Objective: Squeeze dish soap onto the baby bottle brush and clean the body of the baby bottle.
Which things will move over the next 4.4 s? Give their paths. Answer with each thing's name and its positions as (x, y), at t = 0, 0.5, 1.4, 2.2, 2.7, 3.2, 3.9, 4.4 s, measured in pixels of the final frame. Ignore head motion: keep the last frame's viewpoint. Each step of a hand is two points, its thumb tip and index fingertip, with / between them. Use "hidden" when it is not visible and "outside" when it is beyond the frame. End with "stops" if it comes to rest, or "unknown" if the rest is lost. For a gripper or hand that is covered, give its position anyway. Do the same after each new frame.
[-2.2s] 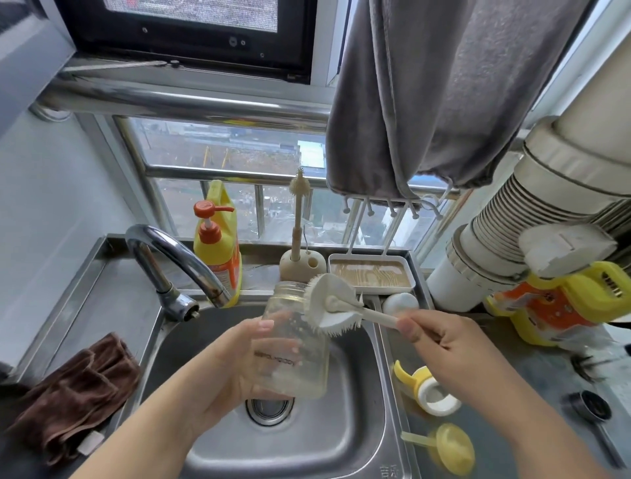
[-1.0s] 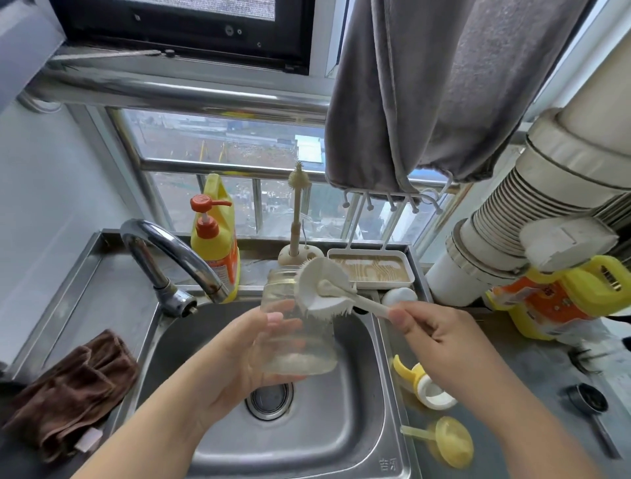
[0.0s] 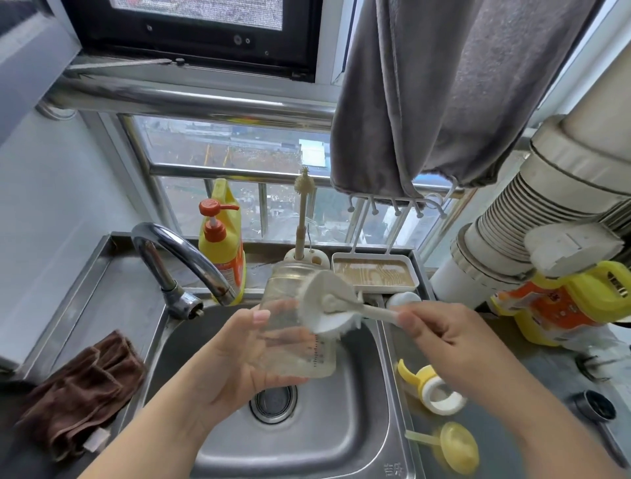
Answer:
clear baby bottle: (294, 326) (286, 335) (293, 341) (285, 333) (301, 336) (288, 334) (290, 330) (294, 339)
white bottle brush: (357, 308) (347, 327) (348, 320) (349, 359) (361, 318) (355, 356) (357, 324) (354, 299)
left hand: (281, 324)/(313, 303) (290, 335)/(314, 309) (297, 345)/(324, 311) (273, 351)/(316, 323) (301, 319)/(317, 310) (302, 382)/(320, 322) (289, 301)/(312, 295) (289, 331)/(311, 300)
right hand: (395, 307)/(388, 331) (365, 320)/(406, 356) (369, 308)/(382, 335) (367, 349)/(381, 360) (380, 315)/(389, 335) (375, 348)/(382, 349) (376, 320)/(392, 345) (367, 300)/(383, 317)

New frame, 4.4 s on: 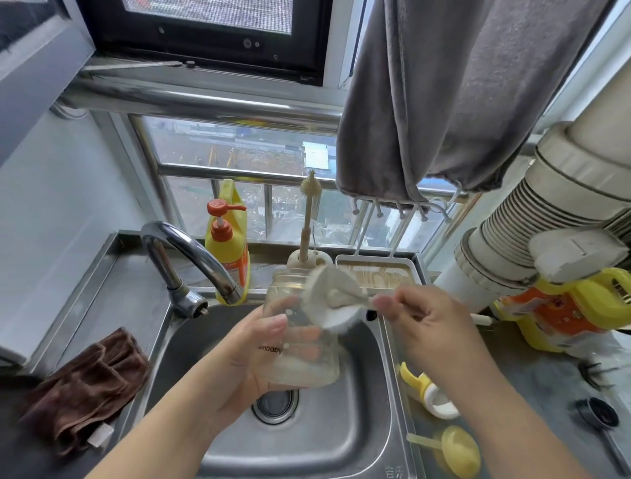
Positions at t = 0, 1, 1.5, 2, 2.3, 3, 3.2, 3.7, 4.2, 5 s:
clear baby bottle: (300, 338) (291, 325) (289, 326) (303, 333) (291, 324) (312, 341) (300, 327) (290, 322) (300, 335) (287, 343)
white bottle brush: (360, 300) (369, 323) (371, 353) (352, 324) (369, 315) (363, 304) (376, 317) (353, 349) (376, 359) (355, 341)
left hand: (297, 330)/(316, 301) (268, 311)/(306, 309) (284, 347)/(310, 310) (309, 352)/(329, 322) (264, 335)/(315, 304) (304, 344)/(322, 312) (293, 348)/(319, 310) (284, 343)/(319, 306) (302, 365)/(299, 285) (299, 334)/(308, 330)
right hand: (373, 301)/(388, 318) (388, 324)/(399, 348) (390, 343)/(397, 350) (371, 314)/(385, 339) (389, 316)/(394, 342) (383, 302)/(402, 332) (393, 308)/(405, 335) (366, 341)/(379, 354) (403, 365)/(406, 384) (370, 341)/(394, 369)

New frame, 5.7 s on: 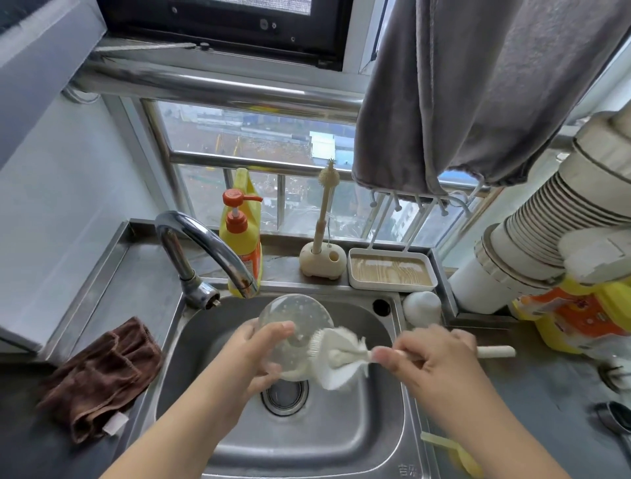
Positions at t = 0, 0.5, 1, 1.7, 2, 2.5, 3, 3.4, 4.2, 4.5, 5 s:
clear baby bottle: (295, 336) (302, 316) (332, 357) (311, 348) (329, 359) (336, 354) (300, 318) (302, 317) (310, 350) (331, 355) (415, 329)
white bottle brush: (362, 356) (372, 323) (362, 313) (364, 339) (355, 332) (350, 312) (372, 322) (378, 338) (381, 366) (402, 362) (526, 374)
left hand: (295, 334)/(293, 322) (307, 336)/(288, 285) (321, 359)/(320, 341) (306, 349)/(304, 333) (320, 354)/(308, 328) (328, 349)/(312, 319) (301, 334)/(296, 300) (308, 334)/(291, 299) (314, 359)/(309, 349) (330, 363)/(325, 355) (405, 325)/(406, 331)
right hand: (377, 353)/(402, 372) (387, 321)/(389, 364) (347, 338)/(357, 367) (388, 338)/(397, 363) (376, 334)/(379, 357) (372, 312)/(370, 336) (389, 335)/(383, 352) (395, 343)/(392, 360) (399, 354)/(396, 372) (419, 362)/(418, 390) (550, 393)/(528, 399)

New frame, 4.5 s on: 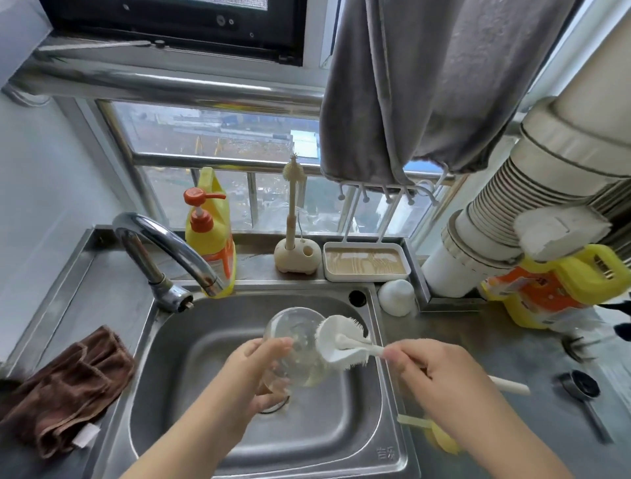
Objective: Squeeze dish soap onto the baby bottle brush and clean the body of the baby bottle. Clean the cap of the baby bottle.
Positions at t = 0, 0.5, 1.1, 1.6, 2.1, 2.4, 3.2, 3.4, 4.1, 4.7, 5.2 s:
clear baby bottle: (297, 347) (381, 319) (419, 326) (417, 349) stops
white bottle brush: (367, 348) (489, 351) (465, 324) (477, 327) (481, 325) (488, 328) (464, 315) (424, 298) (294, 319) (302, 317) (332, 296)
white bottle cap: (396, 297) (396, 297) (396, 297) (396, 297) (405, 315) (403, 314) (379, 281) (351, 291) (242, 337) (273, 341) (274, 321)
left hand: (296, 355)/(295, 348) (377, 313)/(379, 320) (423, 309)/(401, 311) (386, 305)/(414, 286) (396, 328)/(428, 297) (396, 329)/(410, 298) (403, 294)/(384, 263) (368, 290)/(354, 266) (227, 308)/(265, 312) (257, 327)/(258, 336) (252, 319)/(265, 314)
right hand: (382, 347)/(383, 374) (510, 367)/(490, 375) (486, 335)/(467, 344) (496, 338)/(477, 344) (504, 338)/(477, 341) (509, 343)/(484, 344) (485, 329)/(464, 333) (447, 310)/(436, 320) (313, 341)/(302, 345) (319, 339)/(313, 334) (343, 311)/(334, 310)

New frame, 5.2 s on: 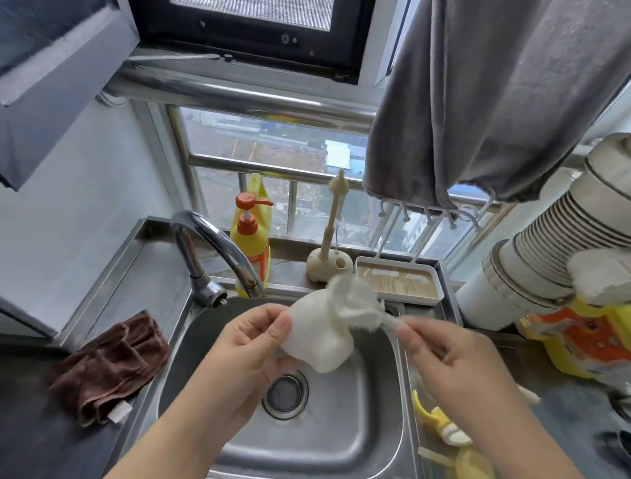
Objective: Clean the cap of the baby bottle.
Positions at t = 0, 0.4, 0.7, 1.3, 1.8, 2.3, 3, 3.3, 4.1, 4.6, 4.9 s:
white bottle brush: (375, 315) (347, 304) (344, 318) (378, 310) (396, 327) (365, 302) (367, 260) (351, 250) (349, 224) (378, 224) (353, 267)
white bottle cap: (315, 332) (324, 337) (320, 336) (316, 313) (320, 330) (315, 333) (318, 303) (320, 307) (277, 222) (308, 245) (332, 224)
left hand: (301, 328)/(307, 324) (300, 318)/(311, 310) (299, 301)/(299, 303) (295, 297)/(321, 283) (309, 322)/(318, 315) (305, 314)/(302, 309) (301, 289)/(299, 284) (301, 286)/(296, 289) (256, 195)/(291, 180) (281, 209)/(317, 198) (325, 251)/(326, 249)
right hand: (386, 332)/(375, 329) (368, 323)/(357, 319) (374, 335)/(359, 324) (388, 334)/(380, 335) (412, 346)/(400, 347) (392, 296)/(378, 316) (378, 261)/(384, 290) (375, 248)/(382, 282) (387, 220)/(368, 253) (406, 226)/(392, 265) (390, 259)/(404, 302)

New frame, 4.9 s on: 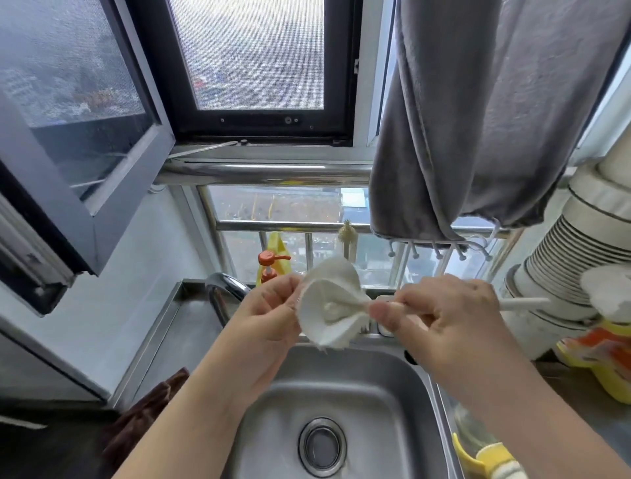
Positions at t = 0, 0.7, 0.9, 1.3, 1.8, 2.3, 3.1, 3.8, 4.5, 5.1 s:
white bottle brush: (356, 309) (394, 266) (398, 272) (412, 283) (378, 292) (404, 287) (361, 297) (410, 304) (387, 305) (402, 277)
white bottle cap: (333, 277) (341, 302) (334, 299) (342, 303) (359, 331) (334, 296) (346, 318) (344, 318) (359, 342) (361, 327)
left hand: (329, 299)/(332, 297) (316, 292)/(328, 297) (312, 292)/(323, 289) (326, 317)/(328, 299) (349, 326)/(347, 309) (322, 302)/(319, 296) (325, 307)/(325, 295) (319, 297)/(342, 288) (348, 334)/(353, 333) (350, 331)/(354, 333)
right hand: (382, 300)/(406, 336) (415, 262)/(439, 302) (413, 274)/(445, 312) (442, 292)/(440, 319) (406, 287)/(432, 323) (419, 284)/(447, 305) (381, 282)/(406, 309) (433, 308)/(424, 327) (409, 294)/(429, 322) (414, 278)/(440, 316)

